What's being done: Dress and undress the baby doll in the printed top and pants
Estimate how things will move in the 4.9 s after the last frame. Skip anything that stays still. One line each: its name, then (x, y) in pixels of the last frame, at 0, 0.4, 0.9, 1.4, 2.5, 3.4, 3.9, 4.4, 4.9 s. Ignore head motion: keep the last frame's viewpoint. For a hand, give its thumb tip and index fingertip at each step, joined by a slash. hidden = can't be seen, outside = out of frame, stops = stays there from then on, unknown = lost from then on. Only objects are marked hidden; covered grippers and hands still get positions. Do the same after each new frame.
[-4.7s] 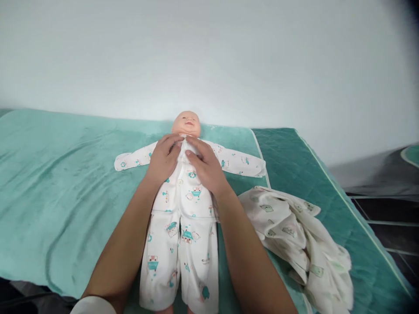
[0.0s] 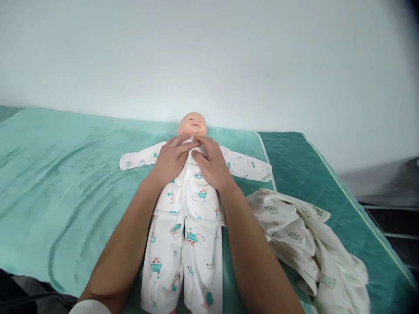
left hand: (186, 149)/(199, 145) (188, 150)/(194, 147) (190, 165)/(193, 161) (188, 163)/(190, 162) (189, 164)/(187, 165) (186, 163)/(184, 164) (188, 162)/(187, 164) (186, 158)/(185, 158) (189, 164)/(192, 160)
right hand: (195, 152)/(192, 140) (205, 144)/(204, 150) (197, 166)/(188, 155) (196, 169)/(195, 164) (197, 167)/(196, 165) (197, 167)/(190, 163) (194, 168)/(188, 164) (195, 167)/(189, 159) (195, 167)/(189, 164)

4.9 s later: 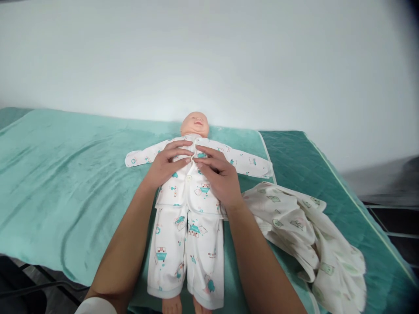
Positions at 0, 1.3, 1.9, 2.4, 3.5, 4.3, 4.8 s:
left hand: (193, 160)/(195, 156) (195, 165)/(197, 163) (193, 164)/(188, 165) (191, 183)/(184, 183) (186, 181)/(186, 182) (187, 178)/(187, 178) (186, 178)/(187, 176)
right hand: (198, 163)/(192, 160) (202, 165)/(193, 162) (205, 167)/(194, 167) (194, 177)/(197, 188) (188, 187)/(192, 189) (190, 185)/(190, 184) (191, 185)/(191, 185)

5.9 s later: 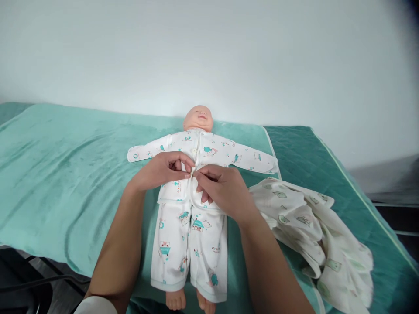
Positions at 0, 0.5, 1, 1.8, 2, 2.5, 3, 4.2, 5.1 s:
white printed baby top: (194, 167) (194, 166) (230, 163) (236, 165) (224, 152) (232, 174) (225, 150) (162, 163) (164, 174)
baby doll: (193, 181) (193, 181) (193, 181) (193, 181) (193, 181) (193, 181) (193, 181) (198, 173) (197, 175)
left hand: (189, 176)/(193, 169) (191, 175)/(192, 171) (160, 139)/(157, 139) (145, 145)/(144, 142) (167, 145)/(174, 139) (160, 145)/(168, 137) (159, 146)/(166, 139) (148, 146)/(154, 139) (167, 151)/(165, 139)
right hand: (195, 173)/(197, 187) (191, 171)/(195, 181) (248, 153)/(248, 162) (265, 160)/(263, 160) (224, 151)/(221, 142) (231, 143)/(222, 141) (175, 142)/(172, 142) (177, 143)/(176, 142) (176, 141)/(173, 136)

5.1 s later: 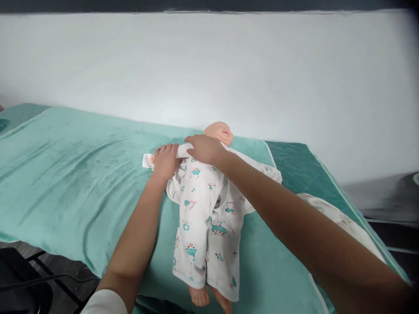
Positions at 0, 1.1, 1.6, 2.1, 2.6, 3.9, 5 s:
white printed baby top: (177, 179) (251, 183) (262, 186) (255, 184) (240, 181) (247, 190) (247, 190)
white printed baby pants: (209, 218) (209, 218) (209, 218) (209, 218) (209, 218) (205, 215) (201, 220)
baby doll: (211, 181) (214, 181) (204, 173) (201, 173) (190, 172) (204, 174) (204, 174)
left hand: (179, 157)/(178, 147) (237, 164)/(238, 165) (242, 161)/(240, 160) (229, 161)/(233, 158) (210, 150)/(213, 146) (195, 152)/(192, 149) (195, 156)/(185, 159)
right hand: (190, 149)/(187, 145) (246, 159)/(242, 156) (247, 158)/(244, 156) (252, 161)/(248, 153) (256, 163)/(252, 157) (219, 164)/(219, 152) (225, 184)/(233, 187)

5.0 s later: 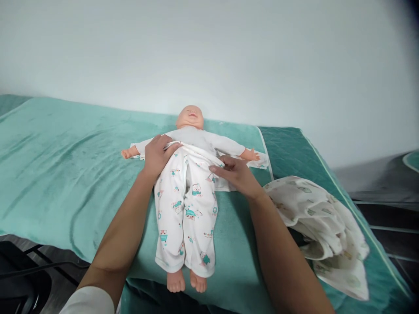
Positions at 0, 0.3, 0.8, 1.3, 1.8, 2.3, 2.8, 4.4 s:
white printed baby pants: (187, 206) (188, 209) (187, 209) (189, 189) (188, 202) (189, 207) (189, 225) outside
baby doll: (189, 161) (189, 161) (189, 161) (190, 146) (190, 149) stops
left hand: (181, 142)/(172, 147) (178, 153)/(170, 159) unknown
right hand: (210, 169)/(219, 173) (208, 180)/(212, 174) (210, 168)/(213, 171) (202, 168)/(208, 155) (206, 184)/(211, 186) (192, 240)/(201, 191) (195, 247)/(204, 224) unknown

